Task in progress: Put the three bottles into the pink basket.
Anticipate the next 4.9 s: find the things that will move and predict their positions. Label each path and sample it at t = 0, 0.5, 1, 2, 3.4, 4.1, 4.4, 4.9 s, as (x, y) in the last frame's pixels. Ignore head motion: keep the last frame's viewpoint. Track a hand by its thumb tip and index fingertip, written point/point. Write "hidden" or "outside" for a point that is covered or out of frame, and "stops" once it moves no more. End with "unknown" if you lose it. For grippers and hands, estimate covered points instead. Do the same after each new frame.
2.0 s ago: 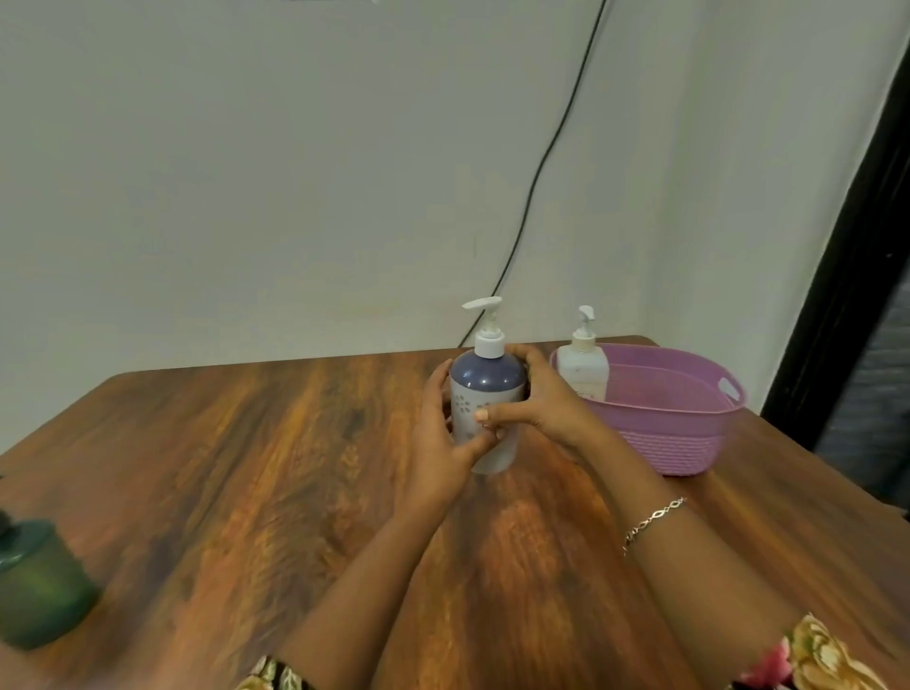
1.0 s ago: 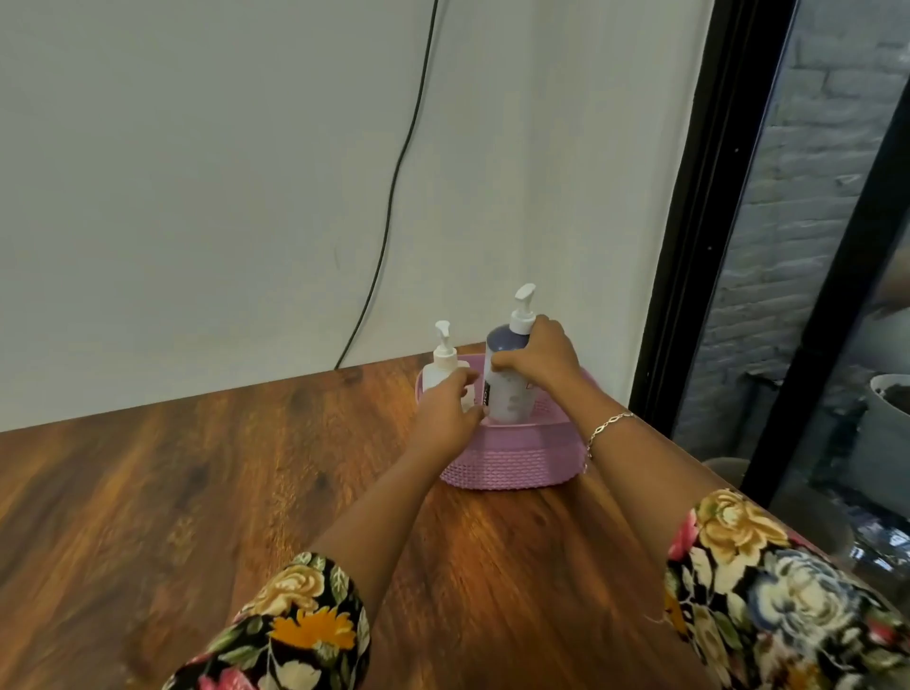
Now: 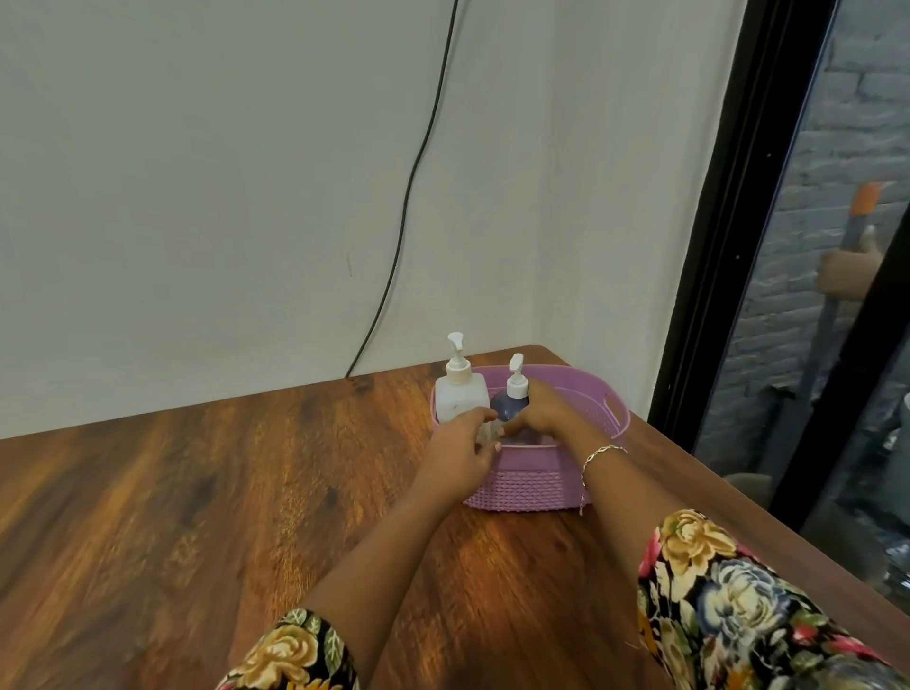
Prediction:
green pump bottle: outside outside outside outside outside (154, 551) (348, 498) (559, 397)
left hand: (496, 435)/(496, 407) (493, 439)/(479, 394) (454, 472)/(434, 423) outside outside (21, 520)/(152, 485) (268, 437)/(342, 438) (521, 327)/(551, 348)
right hand: (498, 434)/(508, 396) (498, 425)/(525, 389) (476, 435)/(491, 398) outside outside (144, 530)/(190, 452) (327, 470)/(366, 408) (532, 373)/(562, 337)

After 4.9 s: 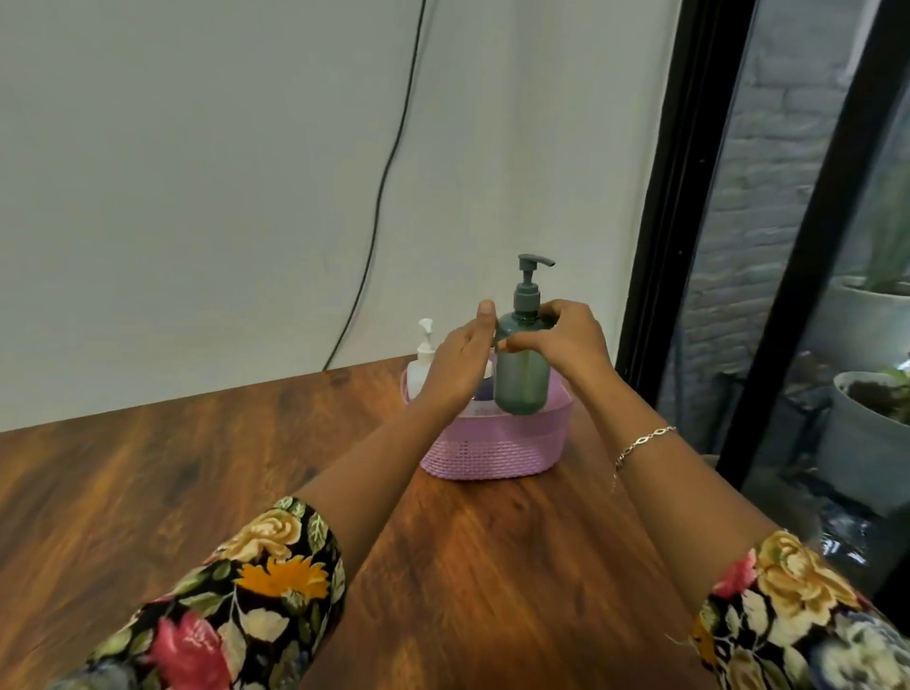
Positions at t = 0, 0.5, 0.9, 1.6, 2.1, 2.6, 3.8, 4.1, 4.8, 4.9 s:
purple pump bottle: (485, 390) (485, 390) (485, 390) (485, 390) (485, 390) (485, 390) (490, 391) (483, 359) (310, 347) (282, 348)
green pump bottle: (522, 361) (549, 363) (534, 386) (533, 393) (539, 395) (543, 402) (542, 406) (536, 373) (360, 351) (333, 350)
pink basket: (491, 424) (491, 424) (491, 424) (491, 424) (491, 424) (491, 424) (502, 423) (497, 389) (329, 374) (302, 375)
left hand: (486, 300)/(514, 320) (523, 318)/(546, 343) (520, 349)/(535, 370) (524, 361)/(534, 391) (530, 367)/(534, 395) (447, 359)/(455, 360) (420, 397)/(427, 378) (412, 360)/(418, 344) (225, 353)/(240, 338) (196, 357)/(214, 341)
right hand: (499, 342)/(525, 313) (529, 344)/(553, 337) (521, 374)/(538, 365) (522, 388)/(538, 382) (527, 384)/(537, 383) (580, 376)/(569, 371) (585, 386)/(578, 392) (583, 360)/(570, 361) (405, 344)/(396, 343) (380, 338)/(372, 341)

